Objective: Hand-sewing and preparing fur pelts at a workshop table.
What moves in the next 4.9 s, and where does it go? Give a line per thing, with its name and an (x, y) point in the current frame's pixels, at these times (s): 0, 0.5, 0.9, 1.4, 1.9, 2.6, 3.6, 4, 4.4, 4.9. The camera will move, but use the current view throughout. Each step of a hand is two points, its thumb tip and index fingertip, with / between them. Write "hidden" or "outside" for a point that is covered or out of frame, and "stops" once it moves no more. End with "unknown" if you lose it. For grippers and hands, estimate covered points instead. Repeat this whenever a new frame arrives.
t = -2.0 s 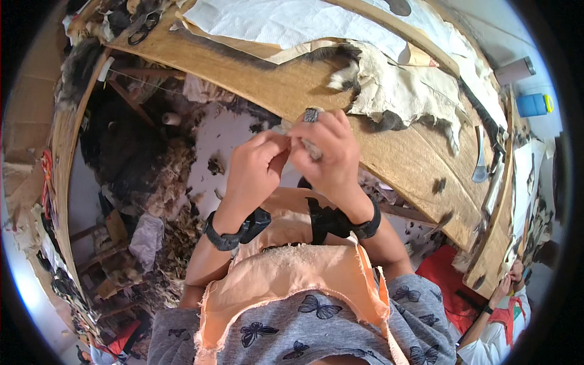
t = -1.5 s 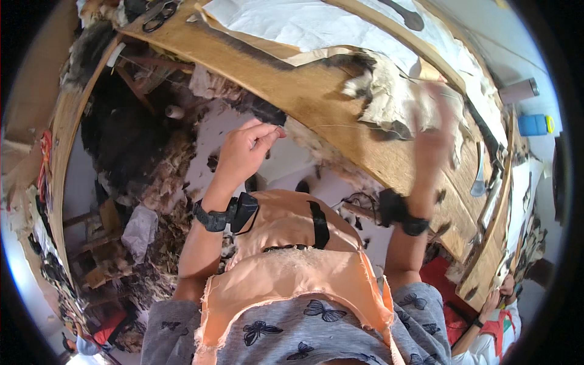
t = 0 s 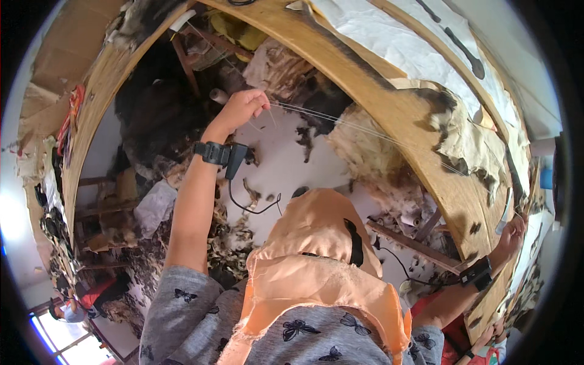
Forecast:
white sewing thread: (374, 133) (376, 176) (396, 228) (463, 291) (474, 271) hidden hidden hidden hidden hidden
left hand: (263, 100)/(265, 109) (246, 97)/(246, 104) (265, 92)/(264, 99) (265, 21)/(274, 16) (496, 139)/(500, 140) (471, 113)/(458, 97) (481, 183)/(488, 160) unknown
right hand: (526, 222)/(525, 215) (507, 292)/(507, 289) (474, 339)/(480, 334) (493, 298)/(493, 295) (503, 244)/(501, 248) (499, 145)/(511, 131) (492, 179)/(498, 168) (492, 170)/(488, 173) (499, 171)/(492, 172) (493, 177)/(490, 181)

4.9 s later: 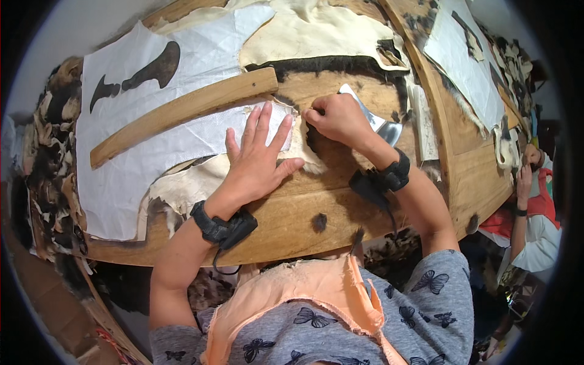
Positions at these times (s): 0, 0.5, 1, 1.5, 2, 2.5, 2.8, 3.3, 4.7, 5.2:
small grey pelt with cream backing: (192, 184) (192, 184) (192, 184) (192, 184) (192, 184) (192, 184) (192, 184) (192, 184) (236, 181) (230, 183)
shiny steel fur knife: (374, 120) (352, 106) (312, 189) (249, 130) (267, 139) (266, 144) (268, 124) (265, 117) (243, 117) (233, 125)
small cream fur trimming: hidden hidden hidden hidden hidden hidden (305, 125) (326, 137) hidden hidden
left hand: (300, 163)/(286, 119) (301, 171)/(289, 120) (301, 196)/(304, 139) (275, 129)/(272, 132) (291, 145)/(282, 144) (299, 172)/(284, 149) (301, 147)/(286, 135) (289, 111)/(285, 123) (217, 170)/(210, 172) (201, 169)/(194, 168)
right hand: (311, 109)/(316, 110) (352, 116)/(357, 102) (300, 190)/(318, 168) (313, 148)/(313, 143) (307, 168)/(308, 163) (304, 150)/(305, 144) (312, 127)/(311, 124) (335, 149)/(332, 147) (238, 123)/(231, 136) (230, 149)/(225, 151)

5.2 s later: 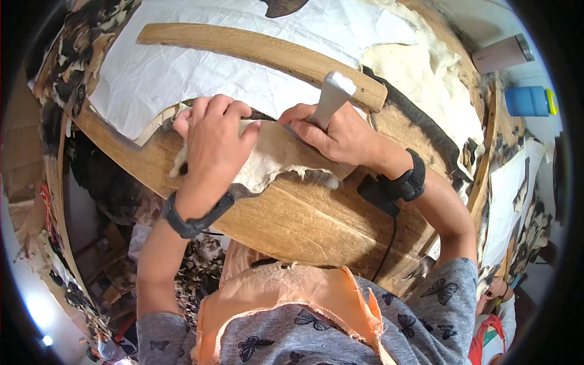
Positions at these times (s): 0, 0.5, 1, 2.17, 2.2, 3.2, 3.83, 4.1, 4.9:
small grey pelt with cream backing: (269, 153) (248, 152) (252, 154) (237, 145) (237, 145) (219, 148) (263, 178) (248, 177) (211, 140)
shiny steel fur knife: (324, 111) (350, 137) (347, 138) (339, 130) (336, 130) (302, 91) (322, 97) (314, 93) (328, 97)
left hand: (253, 120)/(246, 114) (309, 193)/(311, 191) (323, 190)/(320, 193) (295, 178)/(302, 167) (293, 176)/(299, 166) (186, 157)/(189, 143) (249, 219)/(250, 176) (209, 194)/(227, 174) (172, 125)/(181, 126)
right hand: (298, 125)/(289, 122) (325, 145)/(313, 140) (323, 148)/(312, 138) (312, 153)/(301, 142) (310, 151)/(299, 140) (280, 116)/(282, 111) (326, 111)/(333, 102) (322, 106)/(328, 97) (329, 110)/(341, 103)

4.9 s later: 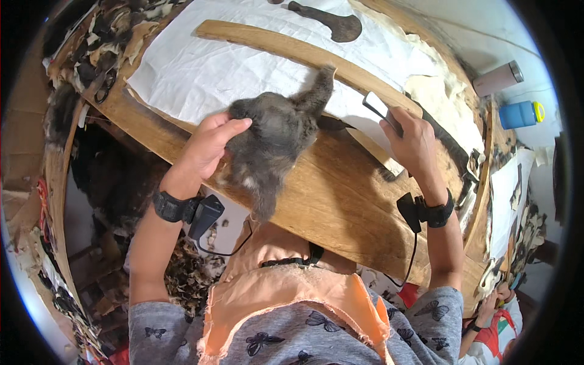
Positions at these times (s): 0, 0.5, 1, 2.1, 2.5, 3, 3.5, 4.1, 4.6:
small grey pelt with cream backing: (272, 141) (268, 136) (275, 156) (256, 160) (256, 141) (253, 156) stops
shiny steel fur knife: (383, 113) (442, 124) (396, 138) (321, 132) (387, 125) (397, 133) (414, 149) (441, 163) (438, 152)
pointed cream pelt offcut: hidden hidden hidden hidden (321, 156) (321, 156) (321, 156) (327, 156) (310, 231)
left hand: (243, 119)/(247, 123) (241, 125)/(251, 112) (268, 203)/(277, 185) (251, 102)/(242, 110) (261, 178)/(269, 163) (238, 198)/(238, 193) (262, 197)/(254, 177) (305, 187)/(304, 179) (280, 230)/(289, 229)
right hand: (384, 123)/(392, 119) (463, 113)/(452, 110) (398, 119)/(376, 113) (307, 134)/(295, 137) (373, 115)/(353, 116) (394, 144)/(393, 140) (400, 144)/(389, 143) (428, 156)/(416, 151) (427, 149)/(417, 145)

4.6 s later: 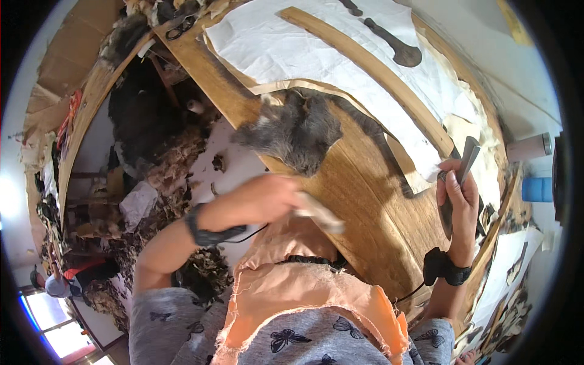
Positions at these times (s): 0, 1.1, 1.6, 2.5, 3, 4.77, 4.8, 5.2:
small grey pelt with cream backing: (294, 130) (241, 29) (248, 2) outside stops
shiny steel fur knife: (458, 178) (411, 100) (408, 104) (402, 96) (402, 97) (461, 274) (462, 272) (453, 224)
flat wooden slat: (379, 70) (379, 70) (379, 70) (379, 70) (379, 70) (481, 254) (481, 254) (476, 260)
left hand: (291, 205)/(299, 209) (219, 27)/(227, 23) outside (250, 51)/(271, 41) (254, 41)/(268, 39) (248, 58)/(277, 42) (248, 58)/(277, 42) (230, 71)/(254, 54)
right hand: (450, 171)/(441, 166) (404, 108)/(413, 95) (400, 115)/(410, 100) (398, 107)/(404, 86) (398, 109)/(406, 89) (453, 268)/(461, 273) (454, 267)/(462, 272) (445, 224)/(454, 226)

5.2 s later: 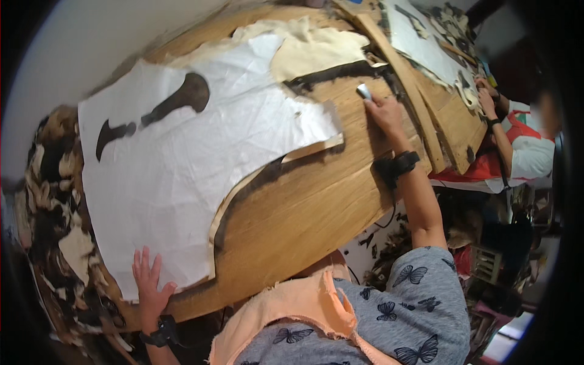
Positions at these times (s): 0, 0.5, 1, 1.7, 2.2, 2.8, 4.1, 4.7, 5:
shiny steel fur knife: (367, 94) (362, 99) (355, 107) stops
white garment pattern sheet: (182, 151) (182, 151) (175, 156) (133, 91) (131, 90) (117, 97) (129, 97) (135, 171) (142, 143)
large grey fur panel with cream backing: (315, 53) (315, 53) (183, 220) (180, 129) (161, 132) (149, 137) (181, 148) (221, 170) (219, 174)
left hand: (171, 282)/(157, 254) (169, 298)/(165, 285) (119, 264)/(120, 261) (90, 129)/(90, 124) (118, 198)/(116, 189) (126, 194)/(122, 183) (100, 217)/(105, 192) (269, 256)/(262, 240) (138, 189)/(142, 182)
right hand: (364, 102)/(368, 92) (335, 126)/(313, 107) (335, 121)/(313, 118) (290, 64)/(284, 59) (293, 62)/(289, 58) (360, 54)/(358, 63) (274, 155)/(255, 139) (303, 47)/(279, 38) (326, 94)/(310, 79)

